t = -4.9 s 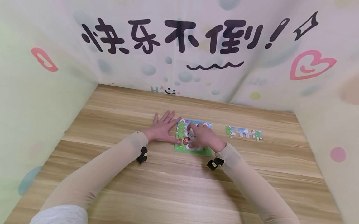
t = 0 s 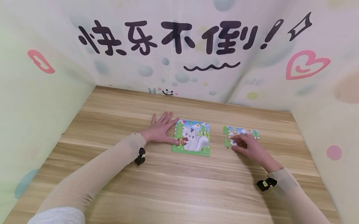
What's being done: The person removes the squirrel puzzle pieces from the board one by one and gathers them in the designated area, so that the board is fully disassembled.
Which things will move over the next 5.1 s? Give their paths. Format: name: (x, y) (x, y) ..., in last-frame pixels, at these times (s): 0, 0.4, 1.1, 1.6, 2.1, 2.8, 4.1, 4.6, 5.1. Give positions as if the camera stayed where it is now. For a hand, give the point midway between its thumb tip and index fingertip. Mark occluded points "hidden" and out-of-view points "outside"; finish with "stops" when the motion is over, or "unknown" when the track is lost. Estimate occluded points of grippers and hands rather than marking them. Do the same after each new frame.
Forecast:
right hand: (231, 144) (231, 143) (231, 144) (231, 143) (225, 137) (194, 136) stops

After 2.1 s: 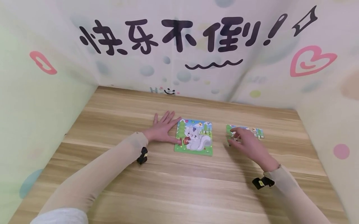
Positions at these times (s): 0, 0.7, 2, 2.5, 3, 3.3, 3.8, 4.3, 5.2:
puzzle piece with white squirrel face: (194, 135) (194, 135) (193, 135) (194, 135) (196, 135) (196, 135) (208, 139) (228, 141) (247, 145)
right hand: (228, 136) (196, 136) (194, 136) (195, 134) (195, 135) (197, 135) (210, 137) (229, 140) (249, 145)

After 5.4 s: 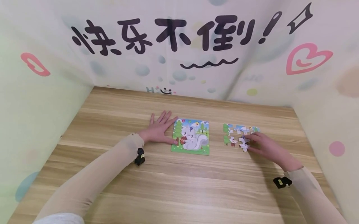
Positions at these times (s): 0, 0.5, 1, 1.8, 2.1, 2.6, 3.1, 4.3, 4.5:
right hand: (245, 144) (245, 144) (247, 145) (245, 144) (238, 143) (224, 141) (208, 140) (199, 138) (199, 138)

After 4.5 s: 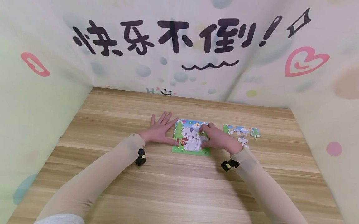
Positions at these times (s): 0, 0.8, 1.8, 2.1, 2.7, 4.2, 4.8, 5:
puzzle piece with squirrel tail tip: (203, 138) (202, 138) (205, 141) (207, 141) (218, 141) (257, 146) stops
right hand: (199, 139) (200, 138) (206, 141) (209, 141) (219, 141) (257, 146) stops

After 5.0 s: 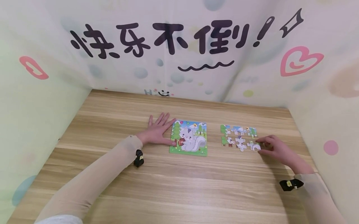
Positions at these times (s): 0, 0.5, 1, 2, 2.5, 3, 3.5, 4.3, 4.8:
right hand: (256, 147) (256, 146) (256, 144) (221, 142) (203, 141) (187, 144) (179, 145) stops

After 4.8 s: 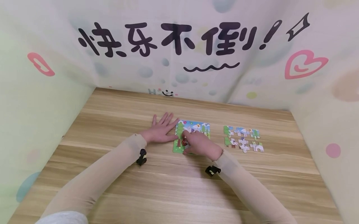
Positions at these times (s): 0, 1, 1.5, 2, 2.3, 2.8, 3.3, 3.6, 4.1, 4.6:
green corner puzzle piece with tree trunk and acorn: (181, 145) (181, 144) (181, 144) (182, 145) (186, 147) (199, 151) (214, 154) (224, 156) (232, 157) (231, 157)
right hand: (182, 146) (181, 145) (181, 145) (183, 146) (187, 148) (199, 152) (214, 154) (223, 157) (231, 158) (233, 158)

